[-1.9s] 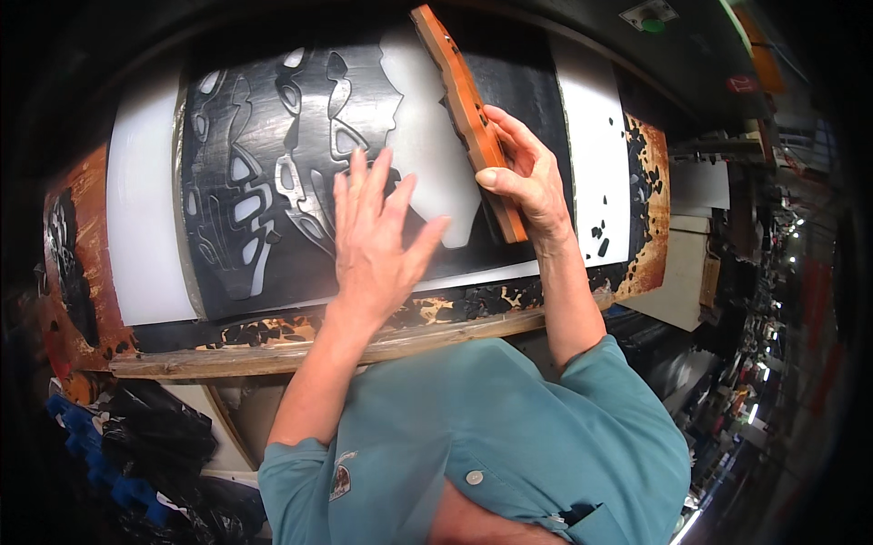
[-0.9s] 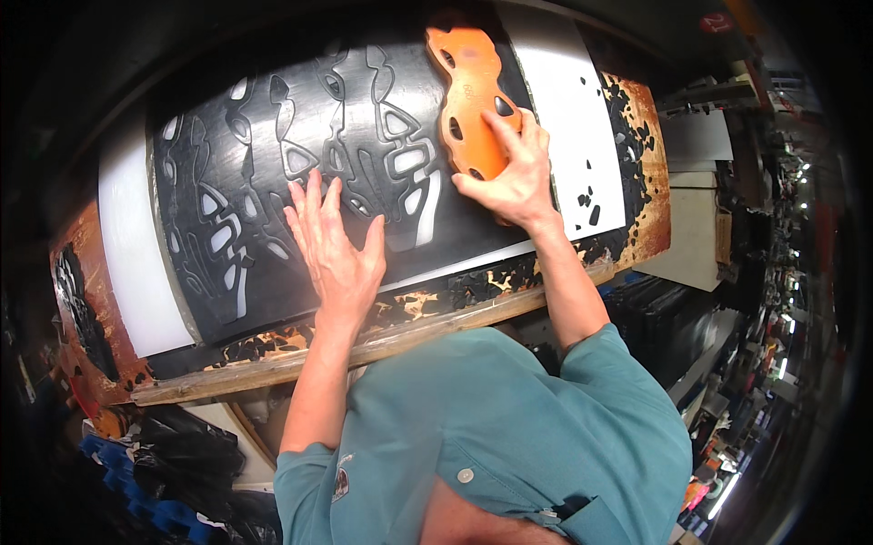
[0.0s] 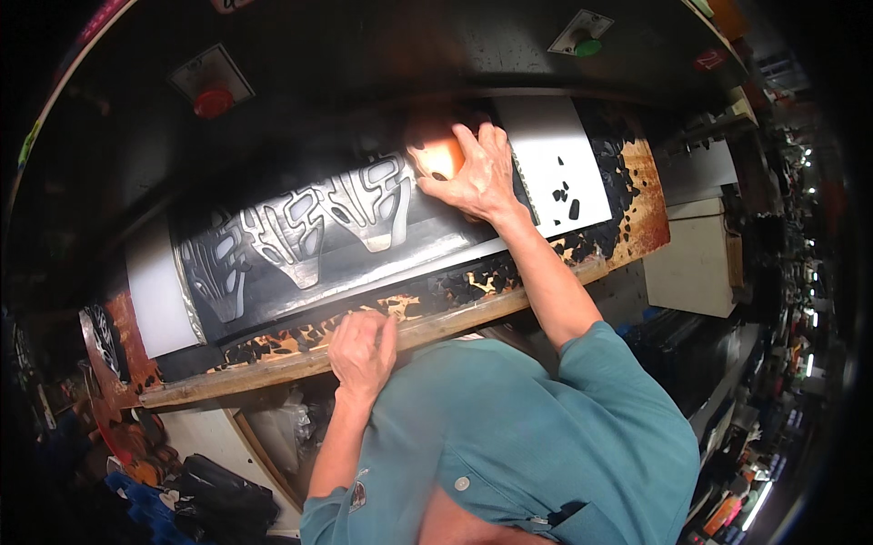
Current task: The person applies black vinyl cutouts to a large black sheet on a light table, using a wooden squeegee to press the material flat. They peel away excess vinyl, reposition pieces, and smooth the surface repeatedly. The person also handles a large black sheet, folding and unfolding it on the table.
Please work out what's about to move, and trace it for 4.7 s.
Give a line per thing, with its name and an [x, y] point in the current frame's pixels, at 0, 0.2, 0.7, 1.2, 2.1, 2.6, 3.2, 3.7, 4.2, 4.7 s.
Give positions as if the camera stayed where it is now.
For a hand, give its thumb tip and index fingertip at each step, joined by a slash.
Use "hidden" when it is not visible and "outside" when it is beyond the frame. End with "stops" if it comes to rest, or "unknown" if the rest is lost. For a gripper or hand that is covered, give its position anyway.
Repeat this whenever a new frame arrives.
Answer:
orange cutting die: [439, 147] [456, 176] hidden hidden hidden [458, 136] [442, 117] [465, 112] [593, 88] [576, 134]
sliding wooden press tray with white board: [402, 289] [400, 286] [418, 282] [420, 284] [346, 282] [346, 320] [357, 332] stops
left hand: [389, 319]/[381, 325] [385, 314]/[376, 322] [361, 305]/[352, 316] [357, 301]/[349, 315] [384, 306]/[375, 321] [419, 312]/[408, 317] [415, 189]/[399, 159] [465, 178]/[441, 153] [449, 196]/[441, 167] [456, 189]/[448, 168]
right hand: [429, 180]/[456, 130] [462, 165]/[488, 139] [598, 196]/[596, 212] [540, 229]/[545, 240] [548, 225]/[552, 243] [462, 187]/[493, 125] [443, 187]/[470, 122] [476, 140]/[475, 103] [652, 115]/[588, 79] [620, 142]/[566, 126]

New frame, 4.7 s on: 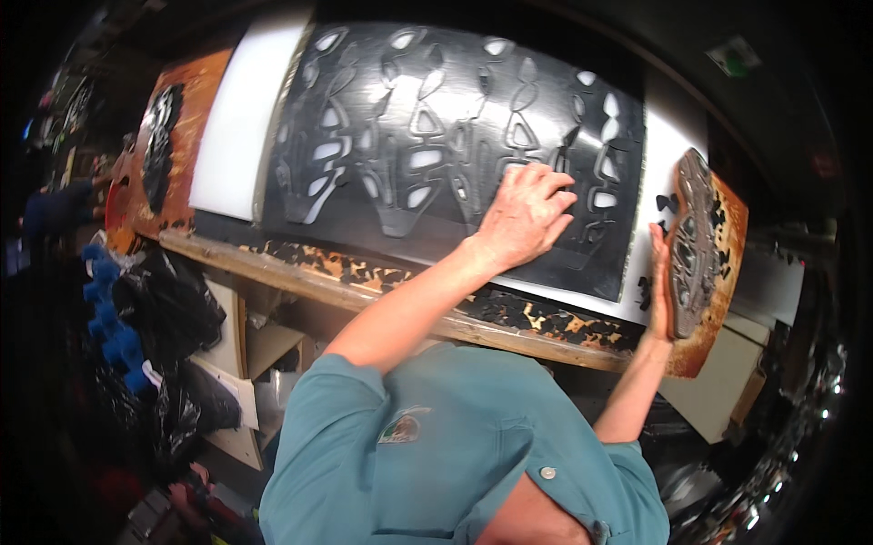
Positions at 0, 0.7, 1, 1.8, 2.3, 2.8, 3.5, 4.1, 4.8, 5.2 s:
orange cutting die: [693, 243] [682, 213] [674, 236] stops
large black rubber sheet: [464, 150] [464, 150] [464, 150] [464, 150] [474, 165] [425, 166] [401, 182] [401, 182] [416, 176] [410, 176]
black rubber cutout pieces: [316, 129] [316, 129] [316, 129] [348, 112] [346, 111] [414, 81] [469, 169] [452, 162] [434, 155] [499, 140]
left hand: [565, 220]/[571, 198] [390, 177]/[383, 163] [276, 202]/[253, 192] [311, 175]/[293, 154] [317, 148]/[306, 144] [245, 146]/[260, 157] [352, 244]/[346, 208] [372, 216]/[369, 201] [407, 177]/[392, 184] [316, 132]/[326, 153]
right hand: [720, 278]/[690, 228] [646, 244]/[680, 220] [388, 243]/[385, 201] [336, 134]/[323, 146] [326, 118]/[311, 146] [461, 75]/[436, 83] [421, 228]/[406, 204] [446, 173]/[437, 192] [438, 159]/[410, 171] [549, 131]/[526, 128]

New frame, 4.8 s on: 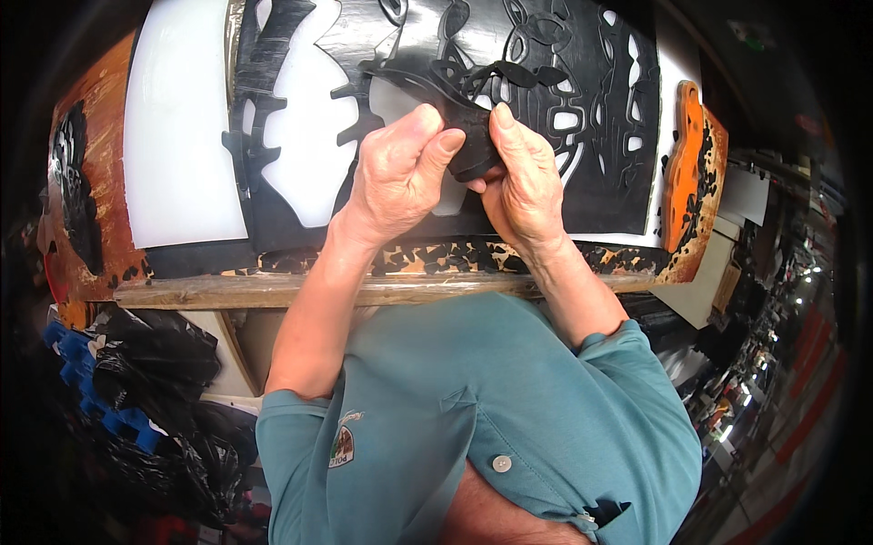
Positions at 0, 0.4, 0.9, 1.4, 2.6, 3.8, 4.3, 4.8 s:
large black rubber sheet: [443, 129] [441, 132] [467, 132] [467, 132] [488, 119] [626, 161] stops
black rubber cutout pieces: [464, 102] [529, 80] [686, 96] [560, 126] [562, 109] [642, 194] [677, 238] [665, 248]
left hand: [461, 136]/[433, 147] [307, 92]/[325, 119] [281, 123]/[294, 130] [486, 190]/[477, 168] [532, 109]/[521, 116] [576, 215]/[584, 181] [644, 222]/[665, 174] [639, 233]/[647, 214]
right hand: [504, 112]/[467, 129] [607, 80]/[581, 75] [689, 125]/[689, 119] [524, 197]/[537, 173] [588, 138]/[558, 133] [692, 244]/[670, 207] [705, 252]/[669, 224] [694, 242]/[659, 233]

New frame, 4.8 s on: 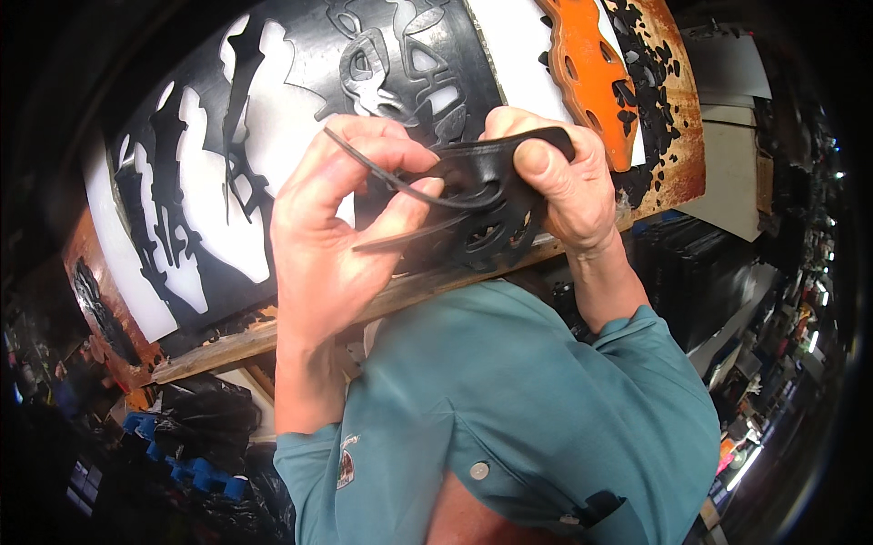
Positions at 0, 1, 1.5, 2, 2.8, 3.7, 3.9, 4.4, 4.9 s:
large black rubber sheet: [293, 150] [293, 150] [293, 150] [293, 150] [293, 150] [293, 150] [293, 150] [315, 153] [315, 151]
black rubber cutout pieces: [464, 198] [443, 169] [443, 171] [610, 14] [457, 81] [524, 57] [673, 42] [458, 89] [461, 86]
left hand: [432, 193]/[418, 165] [414, 198]/[414, 186] [414, 193]/[423, 175] [372, 221]/[369, 188] [368, 148]/[387, 154] [368, 178]/[357, 152] [367, 173]/[358, 153] [396, 174]/[400, 180] [389, 154]/[401, 166]
right hand: [524, 157]/[487, 171] [459, 168]/[471, 165] [462, 171]/[473, 162] [664, 31]/outside [435, 192]/[448, 141] [625, 60]/[593, 38] [730, 73]/[718, 33] [459, 171]/[459, 147] [460, 164]/[453, 134]

